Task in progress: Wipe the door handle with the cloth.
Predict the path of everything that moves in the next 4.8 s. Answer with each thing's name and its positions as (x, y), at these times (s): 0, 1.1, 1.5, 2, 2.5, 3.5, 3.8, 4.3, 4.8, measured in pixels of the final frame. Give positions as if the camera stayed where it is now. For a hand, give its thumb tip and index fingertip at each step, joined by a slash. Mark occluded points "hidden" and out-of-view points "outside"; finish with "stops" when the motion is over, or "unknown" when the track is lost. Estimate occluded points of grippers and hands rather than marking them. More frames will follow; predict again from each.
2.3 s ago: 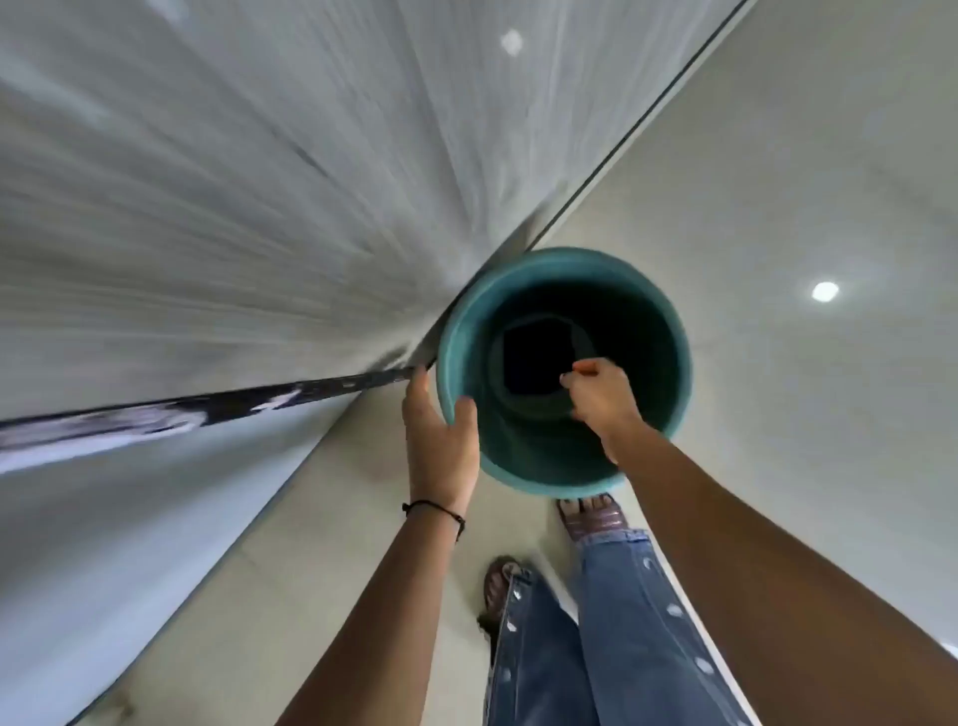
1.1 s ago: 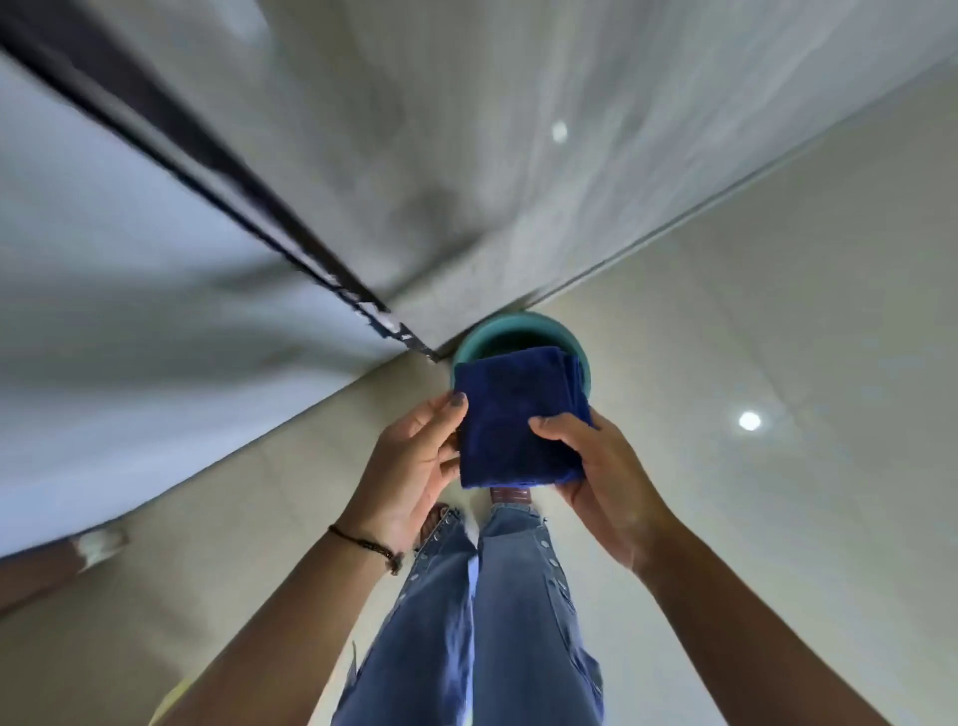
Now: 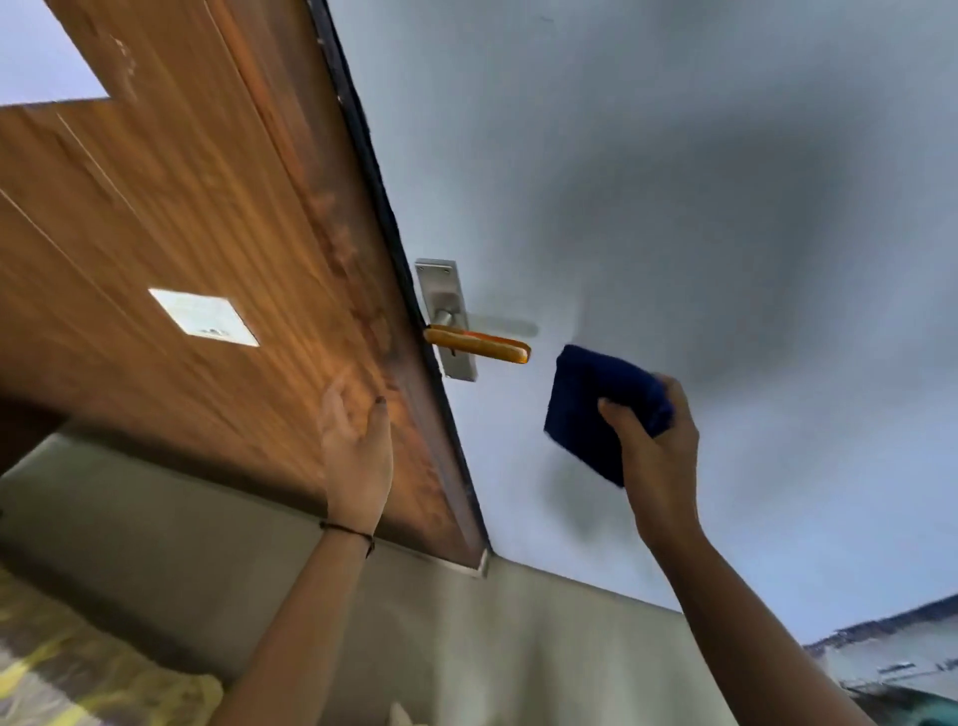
dark blue cloth: (599, 410) (420, 335) (439, 339) (458, 346) (489, 353) (492, 361) (472, 354) (507, 359) (414, 344)
left hand: (379, 394)/(348, 362) (370, 297)/(321, 245) (366, 296)/(319, 245) (368, 298)/(322, 246) (372, 302)/(325, 250) (374, 305)/(329, 255) (372, 304)/(340, 256) stops
right hand: (606, 406)/(621, 378) (433, 344)/(436, 313) (449, 348)/(456, 314) (468, 348)/(473, 317) (502, 357)/(502, 328) (508, 352)/(517, 337) (485, 354)/(498, 341) (520, 359)/(532, 341) (432, 345)/(434, 330)

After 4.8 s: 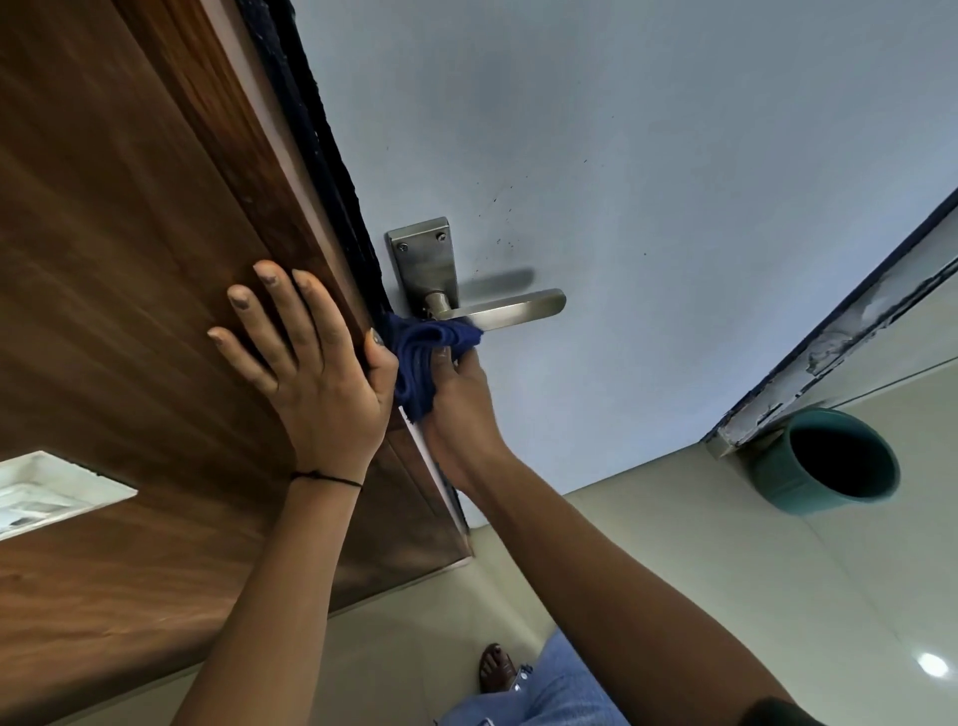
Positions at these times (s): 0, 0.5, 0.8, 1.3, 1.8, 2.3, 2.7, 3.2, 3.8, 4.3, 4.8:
dark blue cloth: (424, 356) (422, 382) (504, 359) (436, 315) (437, 318) (458, 328) (553, 317) (466, 333) (528, 317) (568, 368) (488, 351)
right hand: (439, 347)/(426, 329) (428, 361)/(427, 344) (506, 351)/(498, 291) (461, 352)/(433, 314) (454, 350)/(431, 316) (490, 336)/(461, 287) (548, 312)/(532, 279) (491, 352)/(479, 302) (560, 318)/(539, 277) (577, 358)/(576, 333) (508, 334)/(494, 323)

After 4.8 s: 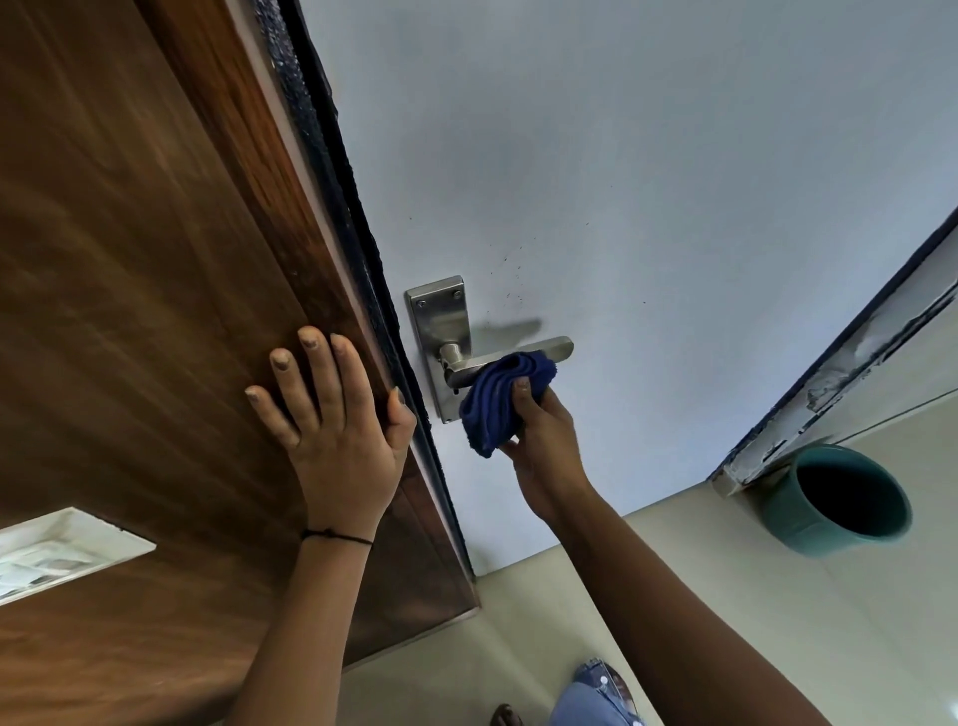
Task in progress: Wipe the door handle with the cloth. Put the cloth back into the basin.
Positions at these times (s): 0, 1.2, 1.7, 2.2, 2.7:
dark blue cloth: (500, 398) (829, 490) outside outside (887, 486)
left hand: (388, 384)/(331, 337) (809, 443)/(778, 393) outside outside (872, 489)/(874, 478)
right hand: (519, 382)/(505, 371) (845, 474)/(845, 442) outside outside (901, 491)/(904, 481)

